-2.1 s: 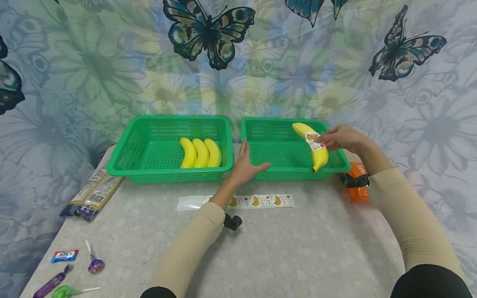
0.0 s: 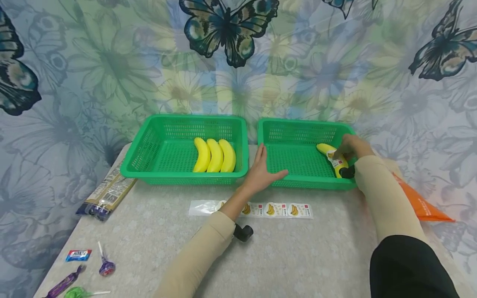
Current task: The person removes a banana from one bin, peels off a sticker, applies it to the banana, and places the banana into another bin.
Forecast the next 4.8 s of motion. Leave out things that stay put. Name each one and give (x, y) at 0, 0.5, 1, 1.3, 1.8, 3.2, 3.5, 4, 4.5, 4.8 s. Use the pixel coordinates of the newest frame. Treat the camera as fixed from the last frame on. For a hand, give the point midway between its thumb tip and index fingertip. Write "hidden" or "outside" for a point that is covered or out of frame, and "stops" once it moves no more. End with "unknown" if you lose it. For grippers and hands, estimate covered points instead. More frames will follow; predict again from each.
left hand: (269, 156) (269, 156) (269, 156) (269, 156) (271, 158) (139, 155) (134, 154) stops
right hand: (331, 155) (330, 155) (335, 152) (332, 149) (324, 152) (291, 184) (288, 188) (279, 189) (251, 170) (232, 154)

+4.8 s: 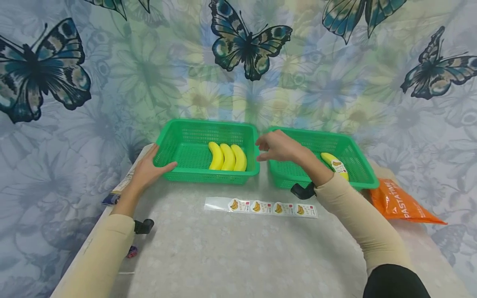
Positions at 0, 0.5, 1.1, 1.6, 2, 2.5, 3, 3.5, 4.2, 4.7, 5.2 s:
yellow banana: (217, 156) (217, 156) (217, 156) (217, 156) (217, 156) (214, 157) (213, 158) (213, 157) (218, 147) (225, 141) (241, 147)
right hand: (250, 153) (230, 145) (214, 135) (210, 139) (211, 147) (207, 154) (206, 154) (207, 154) (212, 144) (219, 138) (234, 145)

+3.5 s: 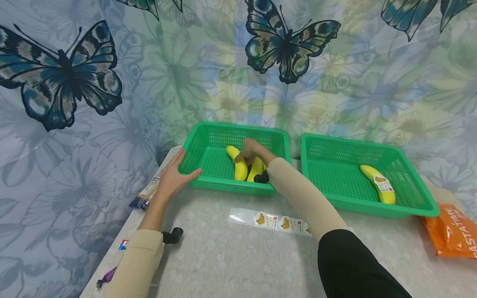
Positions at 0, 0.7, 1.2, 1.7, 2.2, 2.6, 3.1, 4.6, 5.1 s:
yellow banana: (240, 163) (247, 153) (256, 148) (275, 157) (297, 184) (304, 224) (306, 258) (313, 274) (313, 275)
right hand: (233, 160) (240, 151) (249, 145) (267, 154) (286, 177) (292, 209) (296, 243) (302, 260) (302, 262)

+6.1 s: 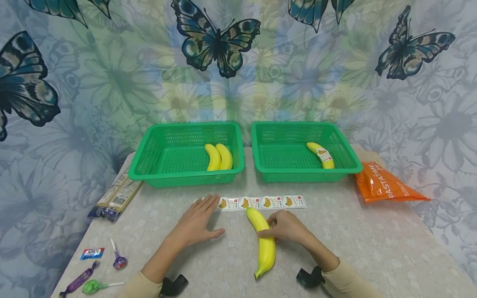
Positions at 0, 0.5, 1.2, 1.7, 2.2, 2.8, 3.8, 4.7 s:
white banana label sticker: (227, 204) (227, 204) (227, 204) (227, 204) (227, 204) (220, 203) (226, 201) (242, 199)
right hand: (255, 232) (255, 229) (256, 216) (220, 198) (214, 205) (214, 200) (219, 196) (233, 191)

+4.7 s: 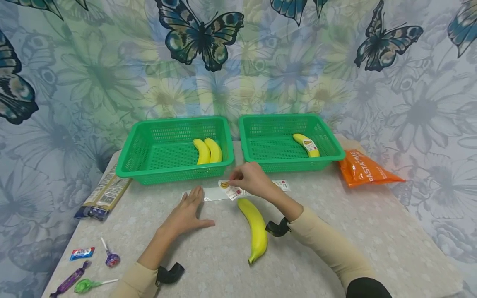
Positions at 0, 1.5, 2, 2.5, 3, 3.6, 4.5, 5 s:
white banana label sticker: (232, 190) (251, 206) (252, 220) stops
left hand: (203, 206) (243, 222) (243, 222) unknown
right hand: (223, 184) (246, 200) (247, 214) stops

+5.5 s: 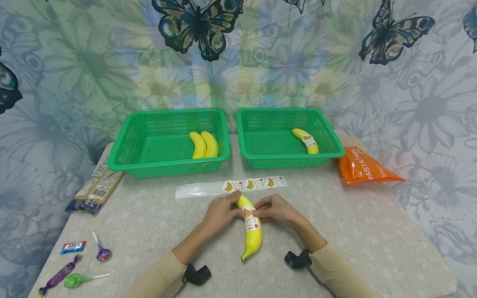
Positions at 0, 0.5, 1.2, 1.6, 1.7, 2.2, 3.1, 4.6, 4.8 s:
yellow banana: (253, 227) (254, 227) (253, 227) (253, 227) (253, 227) (252, 228) (252, 227) (275, 200) (278, 196)
white banana label sticker: (250, 219) (251, 218) (250, 219) (250, 220) (250, 219) (249, 219) (248, 219) (272, 193) (276, 189)
left hand: (238, 202) (237, 201) (235, 202) (232, 200) (231, 198) (241, 170) (249, 140) unknown
right hand: (247, 212) (249, 217) (247, 216) (246, 219) (246, 218) (245, 217) (244, 218) (268, 190) (272, 185)

